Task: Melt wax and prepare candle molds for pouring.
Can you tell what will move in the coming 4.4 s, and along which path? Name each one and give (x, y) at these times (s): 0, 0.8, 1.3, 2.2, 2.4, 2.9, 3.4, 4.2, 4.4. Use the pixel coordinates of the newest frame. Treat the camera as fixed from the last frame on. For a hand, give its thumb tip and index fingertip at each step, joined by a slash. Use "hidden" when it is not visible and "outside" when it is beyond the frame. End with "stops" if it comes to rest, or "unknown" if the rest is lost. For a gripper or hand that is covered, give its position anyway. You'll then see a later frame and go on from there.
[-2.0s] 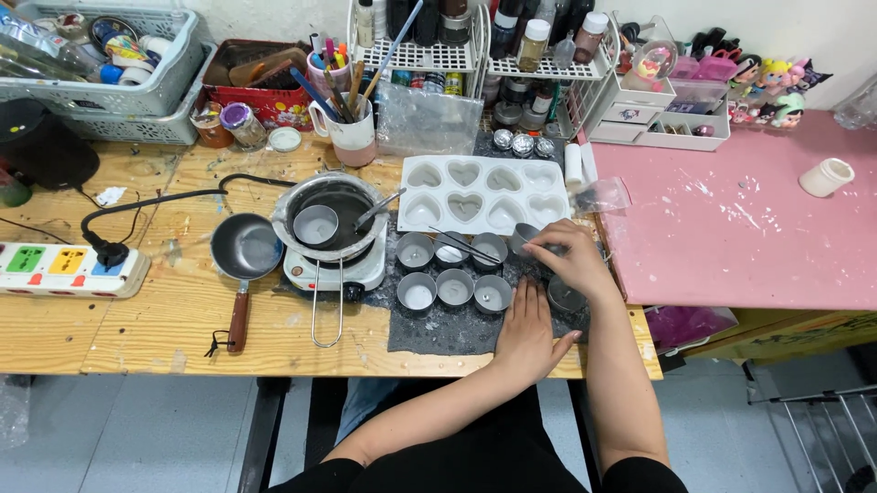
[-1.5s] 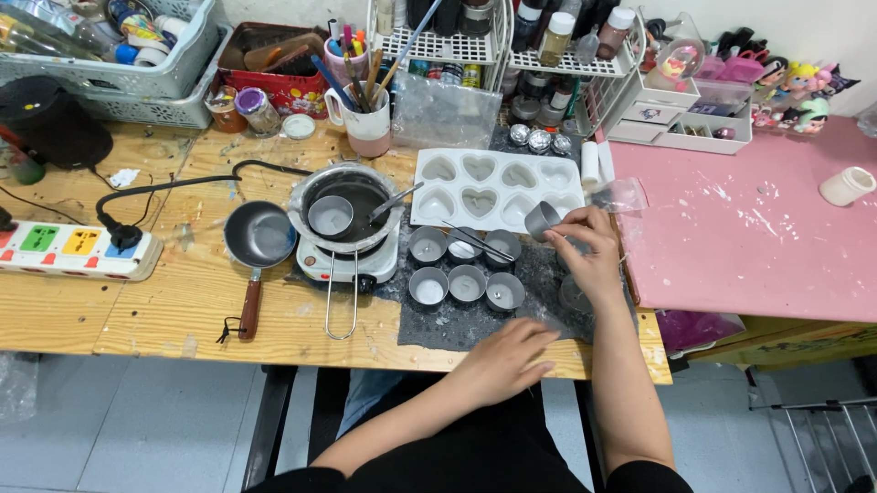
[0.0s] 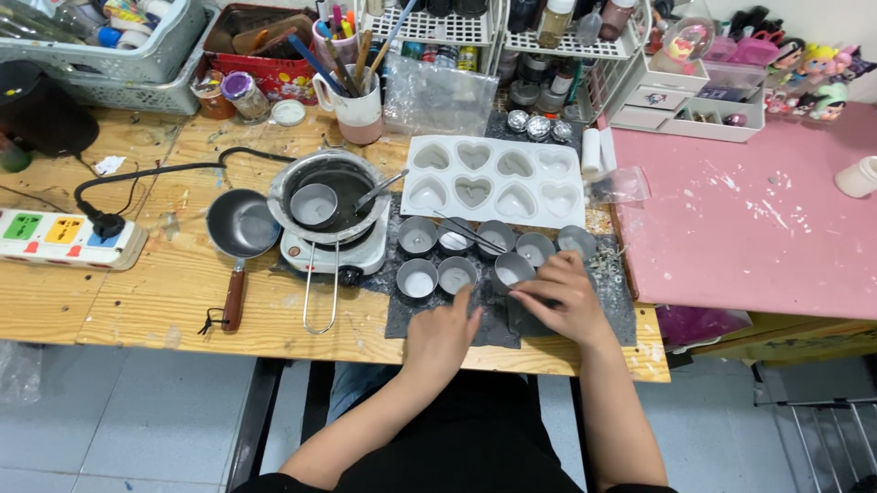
black tweezers: (474, 236) (474, 236) (474, 236) (635, 239) (632, 240) (639, 248) stops
small grey candle tin: (513, 271) (526, 278) (535, 283) (534, 290) stops
left hand: (483, 311)/(471, 288) (466, 306)/(468, 289) (473, 307)/(464, 290) (462, 302)/(459, 284) (460, 303)/(458, 285) (456, 300)/(455, 290) (462, 304)/(457, 299) (489, 312)/(470, 277) (474, 304)/(463, 289)
right hand: (513, 296)/(520, 289) (487, 292)/(494, 271) (526, 304)/(533, 299) (645, 265)/(654, 271) (615, 258)/(637, 244) (471, 252)/(470, 247) (475, 254)/(475, 234) (480, 252)/(474, 239) (457, 264)/(451, 249)

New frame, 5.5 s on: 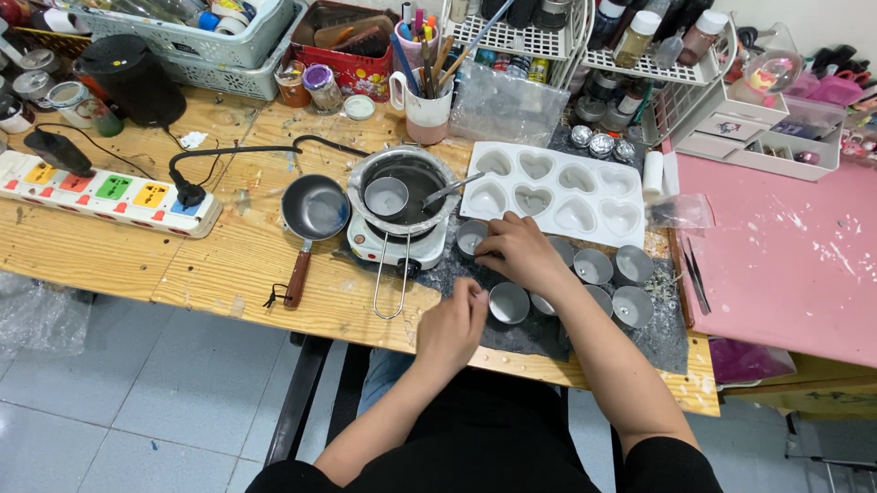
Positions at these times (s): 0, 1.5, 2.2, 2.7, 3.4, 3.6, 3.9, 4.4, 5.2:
small grey candle tin: (508, 303) (545, 288) stops
left hand: (487, 301)/(477, 291) (484, 274)/(484, 261) (532, 311)/(518, 293) (524, 297)/(499, 261) (517, 300)/(505, 275) (502, 302)/(490, 276) (466, 308)/(472, 293) (477, 302)/(476, 289) (519, 291)/(491, 249)
right hand: (481, 265)/(481, 256) (538, 311)/(549, 306) (513, 262)/(519, 256) (513, 256)/(519, 252) (513, 256)/(517, 250) (510, 268)/(512, 261) (493, 260)/(491, 256) (511, 266)/(515, 259) (557, 250)/(554, 237)

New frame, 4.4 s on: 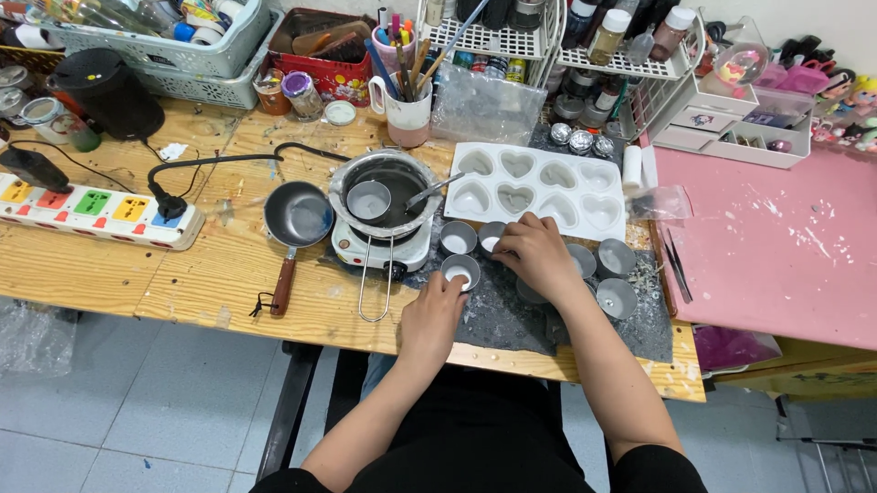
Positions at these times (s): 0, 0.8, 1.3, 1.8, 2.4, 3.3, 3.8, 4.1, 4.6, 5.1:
steel melting pot with wire handle: (384, 194) (384, 194) (384, 194) (384, 194) (384, 194) (357, 179) (358, 182) (357, 186) stops
metal spoon: (433, 189) (433, 189) (433, 189) (433, 189) (433, 189) (407, 163) (410, 167) (390, 157) (379, 176) (374, 186)
small grey candle tin with white bottom: (460, 273) hidden hidden (441, 271) stops
left hand: (463, 299)/(462, 285) (504, 286)/(475, 246) (505, 273)/(482, 242) (507, 282)/(506, 250) (458, 300)/(462, 295) (376, 259)/(396, 261) (372, 264)/(392, 269) stops
right hand: (496, 262)/(499, 254) (541, 244)/(537, 231) (542, 235)/(546, 231) (553, 239)/(556, 233) (528, 270)/(527, 253) (425, 154)/(417, 147) (435, 153)/(424, 155) (446, 146)/(435, 147) (404, 180)/(396, 175) (401, 191)/(392, 184)

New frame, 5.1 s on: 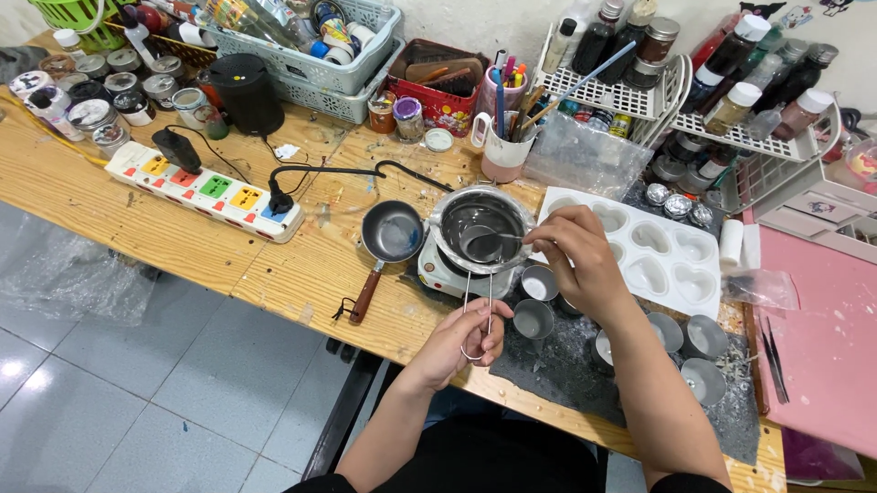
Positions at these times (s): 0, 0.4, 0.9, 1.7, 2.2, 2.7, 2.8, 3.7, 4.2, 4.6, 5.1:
small grey candle tin: (481, 245) (468, 230) (482, 228) (467, 247) (475, 233) (495, 238) (484, 237) (490, 242) (480, 233) (479, 234) (486, 248)
right hand: (535, 245)/(530, 238) (518, 248)/(513, 239) (531, 243)/(524, 233) (532, 240)/(522, 235) (525, 246)/(519, 239) (542, 239)/(536, 231) (533, 242)/(527, 234) (535, 254)/(532, 247) (520, 255)/(517, 244) (527, 245)/(520, 235) (552, 233)/(544, 229)

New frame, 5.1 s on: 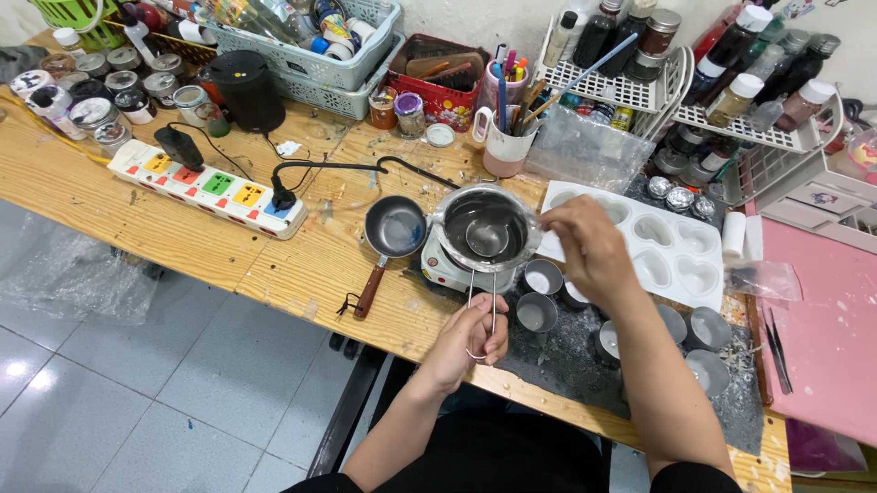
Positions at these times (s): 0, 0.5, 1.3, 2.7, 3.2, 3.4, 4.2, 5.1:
metal spoon: (528, 219) (493, 210) (523, 221) (496, 198) (495, 195) (516, 200) (502, 208) (518, 197)
left hand: (483, 301)/(503, 310) (445, 286)/(470, 304) (454, 289)/(472, 308) (499, 296)/(524, 314) (478, 288)/(498, 310) (464, 285)/(485, 306) (473, 289)/(494, 312) (428, 268)/(444, 256)
right hand: (552, 223)/(544, 220) (529, 226)/(499, 223) (543, 225)/(533, 215) (491, 169)/(499, 169) (512, 195)/(509, 188) (552, 201)/(527, 200) (509, 182)/(516, 183) (523, 185)/(530, 183)

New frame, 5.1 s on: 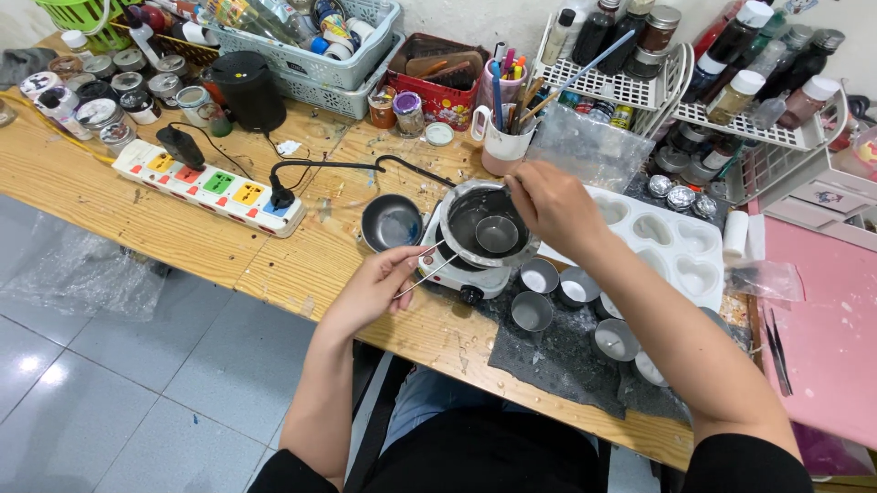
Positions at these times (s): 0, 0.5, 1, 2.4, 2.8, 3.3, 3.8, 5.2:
metal spoon: (504, 194) (480, 206) (494, 210) (531, 223) (516, 201) (521, 221) (520, 209) (528, 231)
left hand: (418, 265)/(434, 253) (408, 258)/(428, 250) (410, 254)/(428, 249) (517, 292)/(525, 308) (516, 287)/(528, 304) (518, 288)/(531, 306) (501, 284)/(513, 303) (474, 276)/(479, 295)
right hand: (510, 183)/(516, 181) (485, 191)/(484, 190) (516, 202)/(509, 201) (555, 180)/(549, 196) (544, 206)/(537, 198) (543, 227)/(534, 216) (544, 210)/(543, 198) (541, 240)/(540, 232)

